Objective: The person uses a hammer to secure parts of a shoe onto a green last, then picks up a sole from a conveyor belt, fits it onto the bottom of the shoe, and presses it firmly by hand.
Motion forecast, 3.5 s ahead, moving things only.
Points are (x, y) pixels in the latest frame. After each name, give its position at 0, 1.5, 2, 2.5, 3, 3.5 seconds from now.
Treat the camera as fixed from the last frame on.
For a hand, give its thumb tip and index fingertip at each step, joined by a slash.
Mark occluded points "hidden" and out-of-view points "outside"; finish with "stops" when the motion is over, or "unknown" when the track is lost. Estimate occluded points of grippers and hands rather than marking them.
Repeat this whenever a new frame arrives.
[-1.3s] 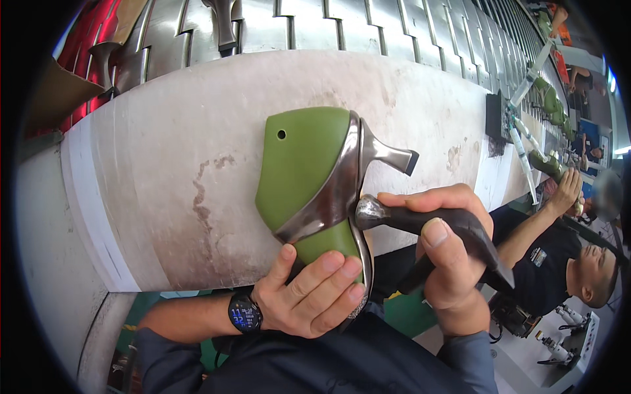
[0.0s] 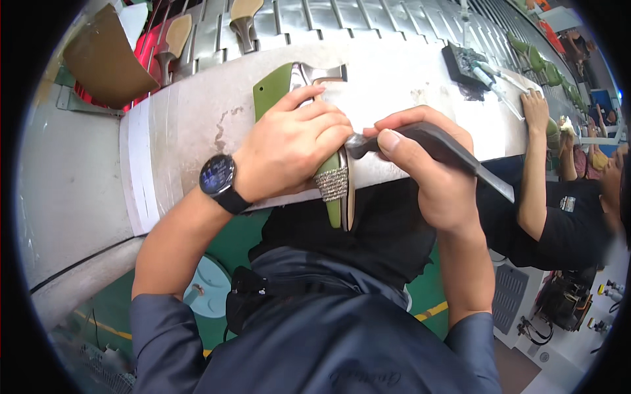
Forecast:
shoemaker's hammer: (432, 146) (408, 116) stops
heeled sandal on green last: (311, 138) (324, 219) (396, 1) outside stops
tan sole with dark heel: (245, 18) (245, 18) (245, 18) (245, 18) (320, 34) (318, 61)
left hand: (330, 144)/(348, 131) (270, 149)/(316, 148) (304, 182)/(304, 148) (257, 37)/(234, 48) (310, 53)/(329, 38) outside
right hand: (385, 141)/(382, 130) (340, 262)/(341, 252) (405, 7)/(399, 10) (372, 96)/(385, 60) (332, 88)/(360, 34) (318, 124)/(333, 76)

